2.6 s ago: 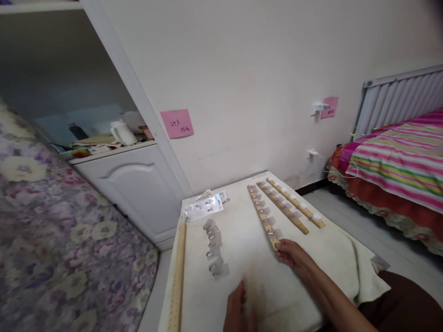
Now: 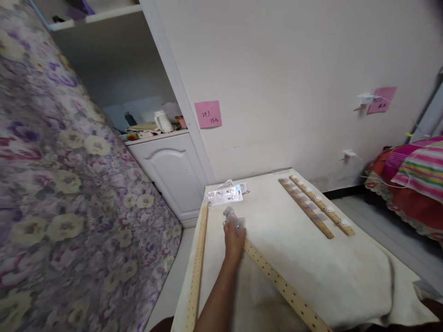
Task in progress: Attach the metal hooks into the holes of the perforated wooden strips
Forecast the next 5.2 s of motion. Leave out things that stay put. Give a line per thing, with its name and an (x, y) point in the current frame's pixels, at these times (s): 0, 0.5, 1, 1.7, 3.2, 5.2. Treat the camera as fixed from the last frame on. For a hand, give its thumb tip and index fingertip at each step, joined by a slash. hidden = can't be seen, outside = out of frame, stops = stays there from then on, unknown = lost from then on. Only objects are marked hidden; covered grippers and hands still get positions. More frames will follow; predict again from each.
pale perforated wooden strip: (198, 266) (198, 266) (198, 266) (164, 276) (181, 264) (195, 264)
perforated wooden strip: hidden hidden (222, 273) hidden (181, 267) (215, 246)
darker perforated wooden strip: (305, 207) (305, 207) (305, 207) (305, 207) (305, 207) (293, 210)
bunch of clear-backed metal hooks: (235, 222) (233, 224) (237, 231) stops
bunch of clear-backed metal hooks: (304, 204) (304, 204) (304, 204) (304, 204) (304, 204) (294, 207)
left hand: (243, 229)/(236, 220) (237, 233)/(234, 224) (214, 259)/(215, 247) (196, 286)/(196, 272) (207, 288)/(199, 271) (212, 274)/(202, 262)

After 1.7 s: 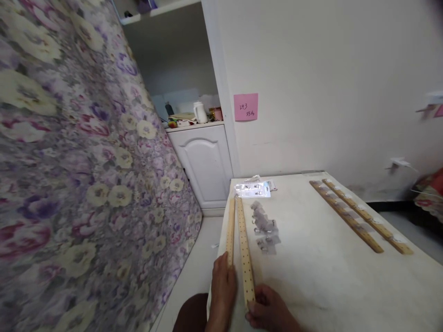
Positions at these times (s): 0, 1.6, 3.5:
perforated wooden strip: hidden (241, 241) (277, 226)
darker perforated wooden strip: (345, 215) (345, 215) (331, 211)
bunch of clear-backed metal hooks: (344, 211) (344, 211) (332, 208)
left hand: (230, 266)/(228, 253) (240, 270)/(231, 253) (246, 257)/(235, 245)

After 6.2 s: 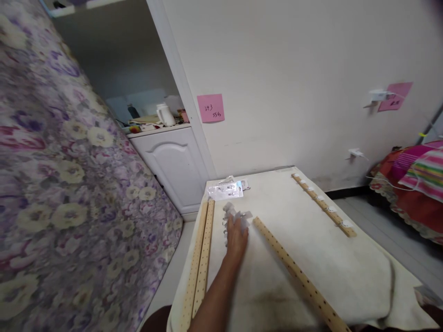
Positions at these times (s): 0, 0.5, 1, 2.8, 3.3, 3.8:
darker perforated wooden strip: hidden (246, 259) (215, 253) (218, 235) stops
perforated wooden strip: (323, 204) (323, 204) (323, 204) (323, 200) (316, 198) (307, 203)
bunch of white metal hooks: (323, 200) (323, 200) (323, 200) (324, 197) (317, 195) (309, 199)
left hand: (246, 230)/(241, 218) (222, 249)/(221, 238) (202, 269)/(201, 258) unknown

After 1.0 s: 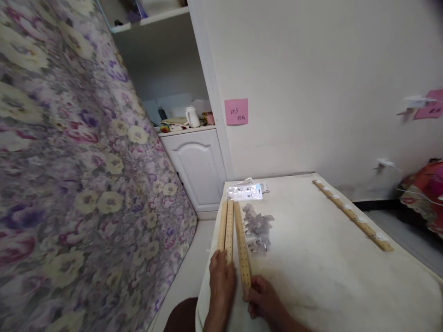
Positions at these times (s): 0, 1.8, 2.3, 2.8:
darker perforated wooden strip: (242, 247) (245, 231) stops
perforated wooden strip: (351, 214) (352, 207) (345, 204) (336, 207)
bunch of white metal hooks: (351, 209) (353, 203) (346, 200) (337, 204)
right hand: (244, 290)/(248, 288) (381, 238)/(389, 242) (365, 234)/(370, 233) (349, 234)/(352, 234)

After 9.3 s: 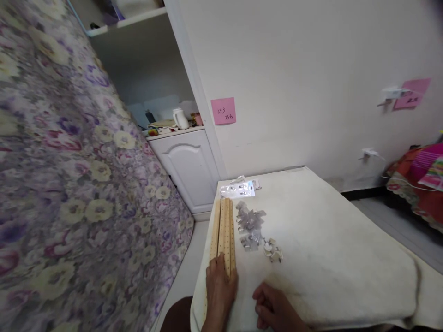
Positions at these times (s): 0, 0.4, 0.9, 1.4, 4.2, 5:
perforated wooden strip: (227, 244) (232, 254) stops
left hand: (229, 269)/(224, 254) (244, 292)/(241, 275) (266, 305)/(268, 294) (272, 305)/(272, 298) unknown
right hand: (255, 311)/(256, 303) (263, 313)/(263, 306) (284, 292)/(284, 292) (287, 290)/(287, 293) (299, 257)/(290, 282) (310, 204)/(295, 236)

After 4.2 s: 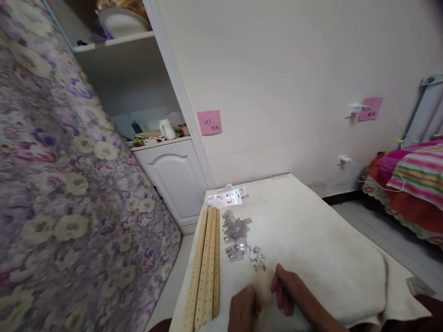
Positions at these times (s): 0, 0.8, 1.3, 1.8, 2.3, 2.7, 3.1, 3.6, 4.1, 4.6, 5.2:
perforated wooden strip: (211, 263) (211, 263) (211, 263) (211, 263) (212, 257) (217, 261) (256, 249) (278, 257) (303, 292) (296, 280) (294, 277)
right hand: (279, 263)/(272, 290) (283, 209)/(272, 241) (286, 213)/(275, 243) (279, 223)/(272, 254) (254, 297)/(258, 317) (248, 300)/(246, 285) (257, 285)/(257, 266) (303, 299)/(294, 271) (326, 303)/(305, 288) (322, 293)/(304, 279) (278, 262)/(275, 261)

